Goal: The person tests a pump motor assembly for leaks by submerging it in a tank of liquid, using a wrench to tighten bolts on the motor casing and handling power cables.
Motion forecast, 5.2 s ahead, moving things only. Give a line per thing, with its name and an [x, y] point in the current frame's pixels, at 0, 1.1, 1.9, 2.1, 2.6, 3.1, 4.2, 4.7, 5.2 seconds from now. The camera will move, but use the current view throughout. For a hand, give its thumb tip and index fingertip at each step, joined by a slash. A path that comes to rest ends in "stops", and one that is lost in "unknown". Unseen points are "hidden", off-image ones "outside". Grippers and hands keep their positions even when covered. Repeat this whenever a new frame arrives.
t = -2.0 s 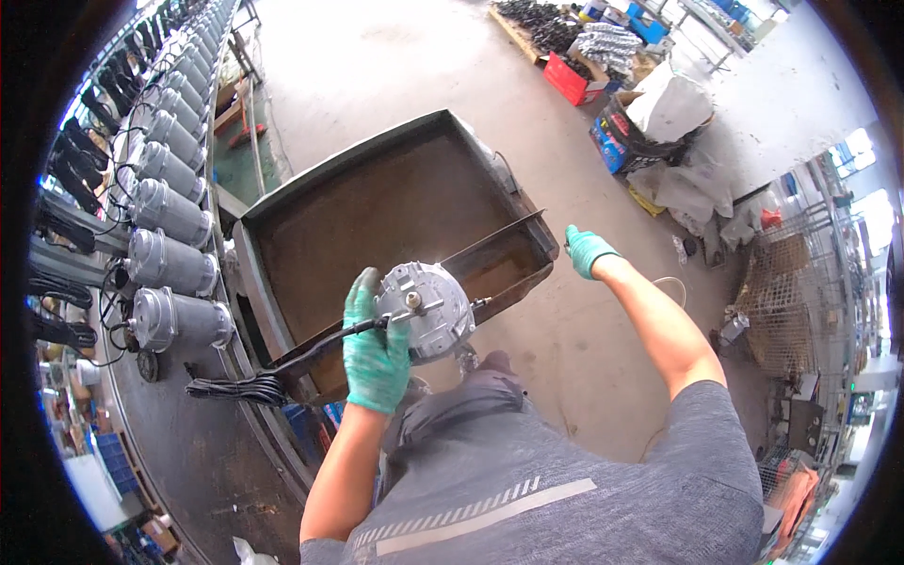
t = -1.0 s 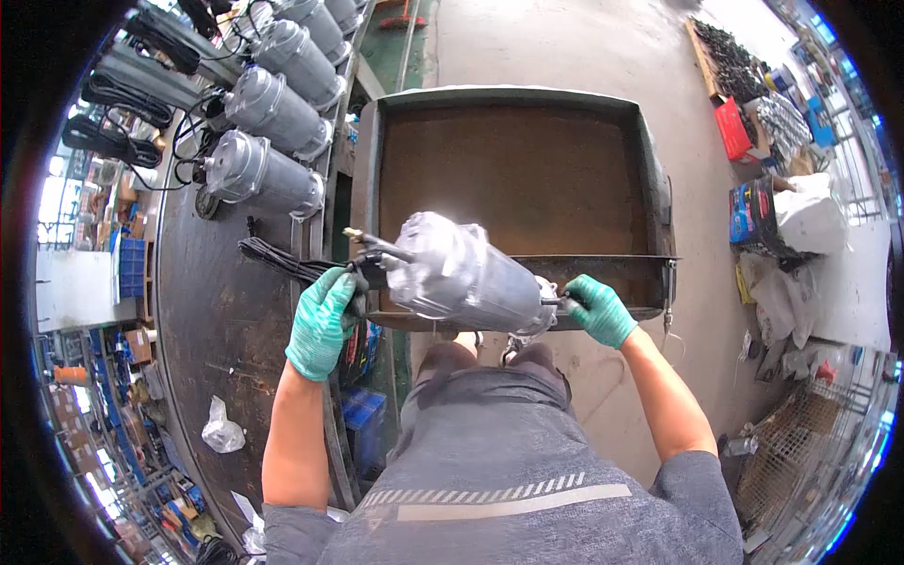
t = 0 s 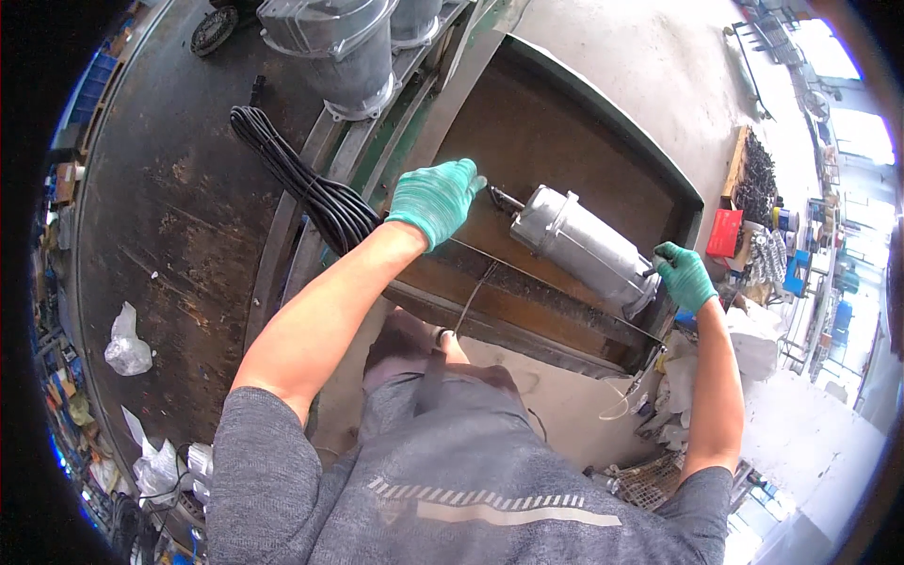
silver pump motor: [582, 249] [570, 239] [565, 231] [558, 226] [552, 225] [558, 229] [554, 229] [554, 226] [564, 229]
metal air valve fitting: [504, 198] [513, 193] [508, 189] [508, 186] [525, 188] [542, 197] [536, 198] [534, 197] [572, 210]
small metal wrench: [653, 266] [626, 268] [622, 262] [614, 258] [600, 261] [605, 263] [612, 253] [612, 253] [609, 245]
left hand: [480, 183]/[461, 181] [463, 176]/[447, 178] [463, 181]/[448, 185] [459, 185]/[444, 189] [450, 185]/[438, 183] [448, 185]/[435, 186] [444, 182]/[430, 183] stops
right hand: [656, 260]/[655, 255] [634, 262]/[642, 259] [627, 270]/[629, 257] [619, 266]/[620, 255] [602, 265]/[606, 257] [604, 269]/[606, 260] [646, 282]/[643, 287] [633, 272]/[635, 265] [614, 241]/[610, 235]

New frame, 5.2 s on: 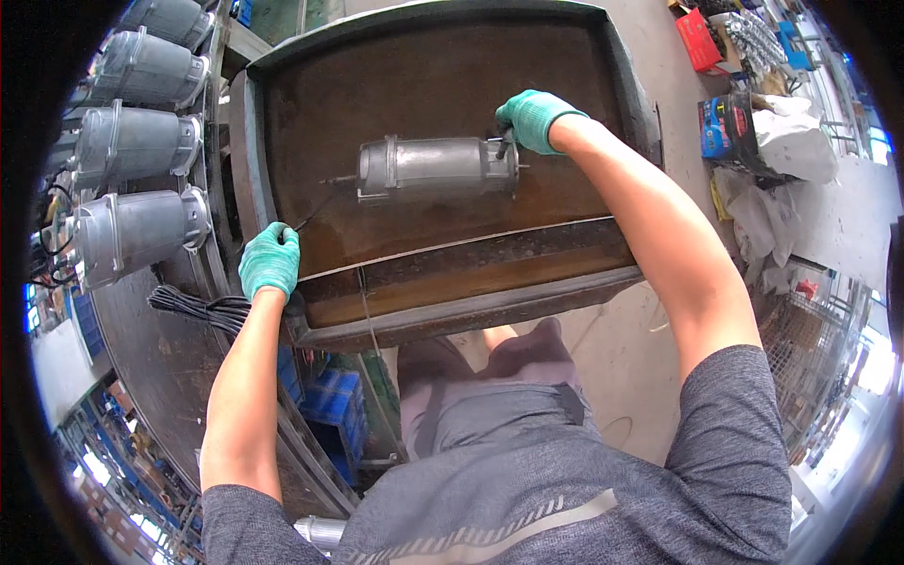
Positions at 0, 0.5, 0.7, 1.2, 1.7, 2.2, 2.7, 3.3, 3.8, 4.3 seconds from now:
silver pump motor: [436, 167] [436, 167] [433, 167] [433, 164] [432, 165] [428, 170] [423, 167] [420, 176] [418, 175] [411, 208]
metal air valve fitting: [338, 179] [336, 181] [336, 182] [335, 180] [334, 181] [333, 181] [333, 183] [336, 193] [330, 194] [270, 244]
small metal wrench: [504, 141] [503, 144] [505, 140] [507, 138] [504, 136] [503, 144] [505, 145] [503, 145] [498, 146] [531, 158]
left hand: [287, 229]/[283, 233] [286, 229]/[282, 233] [288, 229]/[285, 235] [288, 229]/[286, 233] [287, 228]/[284, 235] [288, 228]/[286, 235] [293, 226]/[287, 238] [297, 225]/[291, 234] [300, 216]/[289, 231] [223, 254]/[228, 271]
right hand: [515, 131]/[509, 127] [517, 136]/[506, 130] [516, 135]/[508, 129] [518, 133]/[512, 128] [518, 132]/[513, 129] [525, 135]/[513, 124] [518, 145]/[514, 128] [513, 141]/[509, 132] [510, 150]/[504, 139] [569, 144]/[539, 140]

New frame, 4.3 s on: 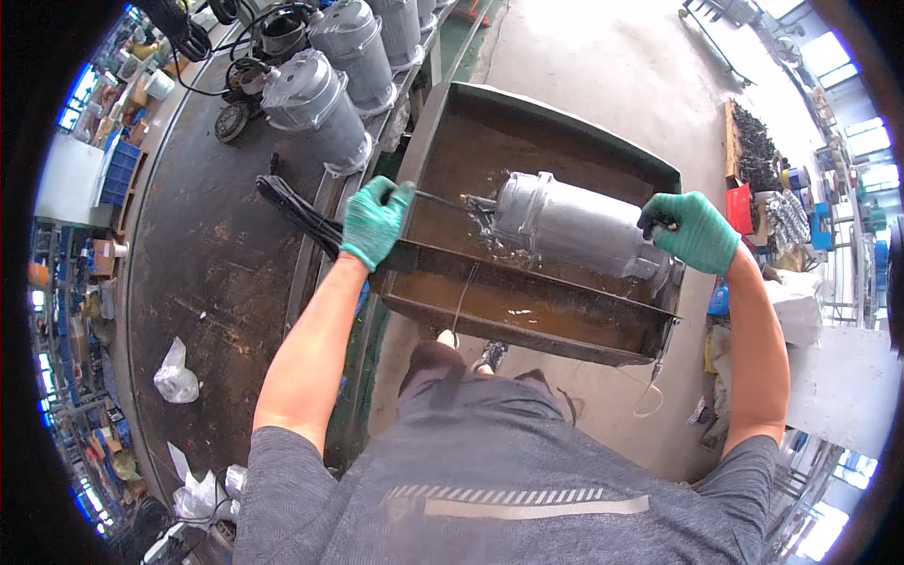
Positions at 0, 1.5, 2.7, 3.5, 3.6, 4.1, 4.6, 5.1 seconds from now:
silver pump motor: [579, 229] [508, 304] [513, 304] [510, 307] [509, 306] [512, 306] [517, 300] [521, 306]
metal air valve fitting: [479, 202] [428, 288] [430, 290] [429, 297] [427, 296] [424, 296] [426, 287] [416, 269]
small metal wrench: [653, 225] [584, 320] [581, 314] [587, 312] [584, 309] [584, 308] [589, 309] [591, 318]
left hand: [410, 187]/[395, 202] [420, 293]/[415, 273] [429, 291]/[425, 273] [420, 295]/[424, 281] [421, 286]/[422, 278] [415, 289]/[416, 279] [409, 284]/[410, 271] [404, 252]/[403, 273]
right hand: [657, 231]/[645, 226] [596, 328]/[595, 319] [593, 318]/[593, 318] [581, 324]/[602, 317] [584, 324]/[599, 318] [596, 322]/[597, 318] [585, 322]/[602, 317] [589, 325]/[607, 316]

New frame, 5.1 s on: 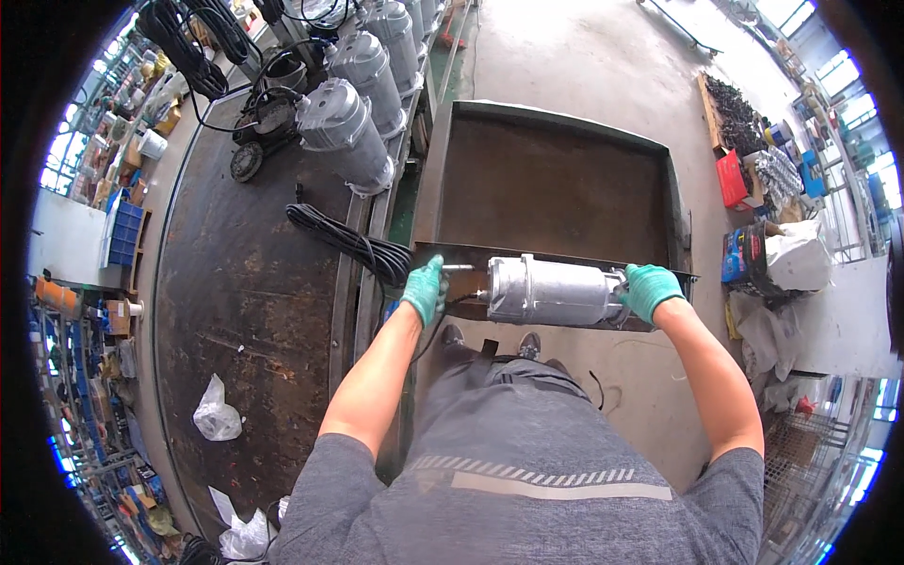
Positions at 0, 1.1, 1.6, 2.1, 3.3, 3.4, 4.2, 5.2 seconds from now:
silver pump motor: [554, 291] [550, 291] [549, 291] [547, 291] [552, 293] [552, 293] [546, 292] [328, 456]
bundled black power cable: [350, 243] [350, 243] [350, 243] [350, 243] [348, 242] [357, 238] [219, 286] [188, 550]
small metal wrench: [620, 285] [637, 277] [636, 277] [634, 276] [687, 320] [693, 325] hidden hidden
left hand: [440, 256]/[442, 275] [502, 302]/[490, 262] [500, 302]/[489, 261] [499, 301]/[486, 261] [376, 246]/[344, 261] [380, 243]/[347, 258] [214, 332]/[227, 267] [180, 564]/[150, 550]
right hand: [619, 292]/[633, 281] [639, 288]/[642, 280] [640, 285]/[635, 271] [630, 287]/[623, 270] [682, 327]/[685, 328] [683, 328]/[687, 328] [617, 268]/[608, 281] [381, 450]/[385, 452]

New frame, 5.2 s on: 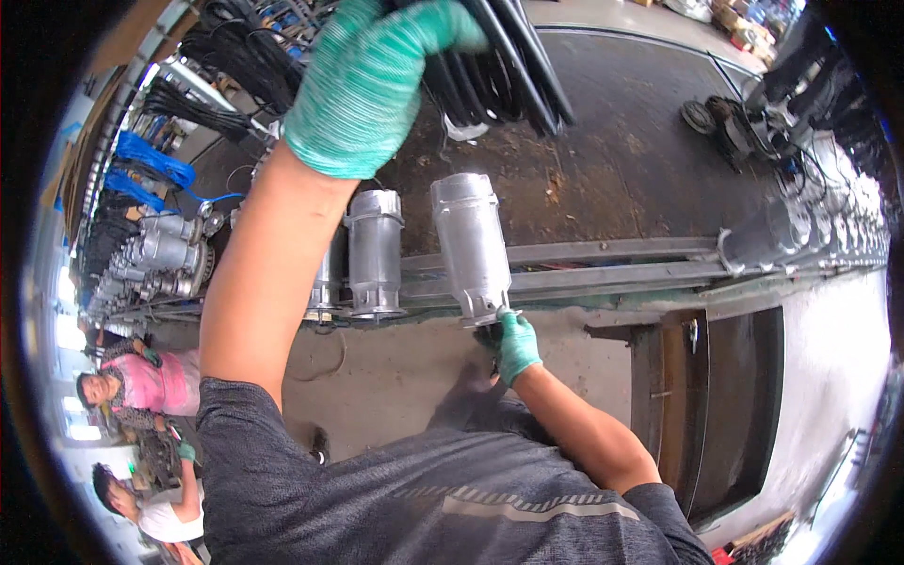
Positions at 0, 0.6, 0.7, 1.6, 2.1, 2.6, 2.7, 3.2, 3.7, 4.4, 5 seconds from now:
silver pump motor: [472, 247] [445, 240] [455, 231] stops
bundled black power cable: [487, 59] [316, 65] [322, 36] outside [351, 9] [335, 1] [340, 4] [380, 12] stops
rectangular metal test tank: [713, 410] [713, 410] [713, 410] [713, 410] [713, 410] [713, 410] [713, 410] [713, 417] [709, 421] [733, 411] [762, 394]
left hand: [448, 30]/outside [381, 139]/[361, 73] [385, 154]/[369, 93] [363, 48]/[363, 21] [386, 62]/[383, 40] [358, 49]/[327, 43] [370, 46]/[338, 40] [623, 248]/[626, 235] [716, 345]/[701, 335] [738, 340]/[724, 332] [775, 327]/[762, 315]
right hand: [503, 308]/[495, 311] [455, 303]/[455, 311] [460, 314]/[459, 321] [640, 389]/[635, 388] [640, 395]/[633, 394] [630, 435]/[624, 433] [633, 437]/[627, 435] [694, 494]/[692, 495] [706, 485]/[692, 492] [729, 476]/[713, 484] [771, 451]/[757, 460]

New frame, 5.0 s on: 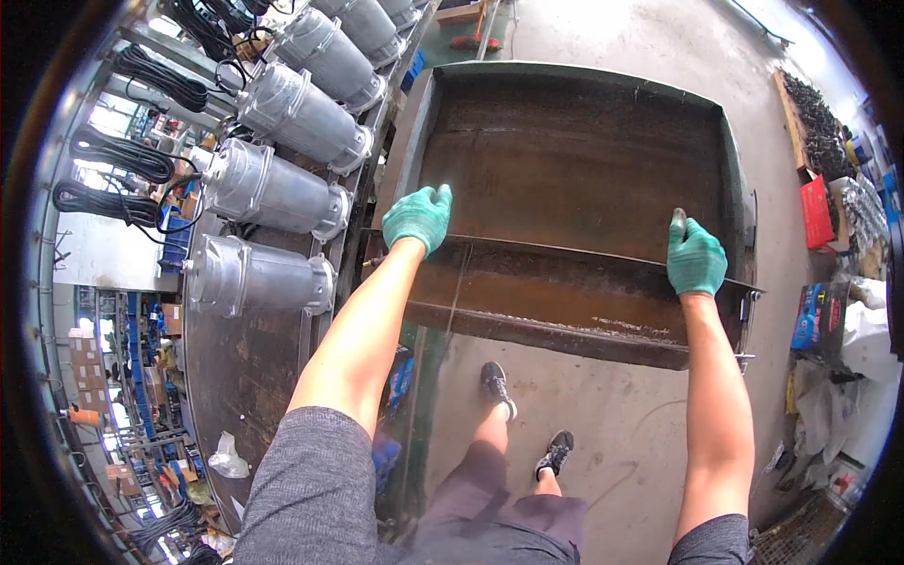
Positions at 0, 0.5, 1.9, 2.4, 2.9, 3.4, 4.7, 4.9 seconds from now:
bundled black power cable: [107, 203] [107, 203] [107, 203] [107, 203] [107, 203] [107, 203] [123, 298] [209, 332]
rectangular metal test tank: [568, 212] [568, 193] [599, 184] [583, 190] [589, 190] stops
left hand: [447, 188]/[432, 203] [470, 177]/[456, 196] [506, 184]/[507, 192] [492, 186]/[487, 199] [491, 186]/[479, 197] [140, 211]/[142, 201] [145, 309]/[144, 312] [224, 340]/[218, 346]
right hand: [679, 212]/[685, 238] [694, 185]/[699, 205] [741, 217]/[749, 229] [716, 222]/[722, 231] [719, 235]/[717, 244] [653, 364]/[645, 384] [653, 382]/[649, 392] [648, 377]/[640, 391]

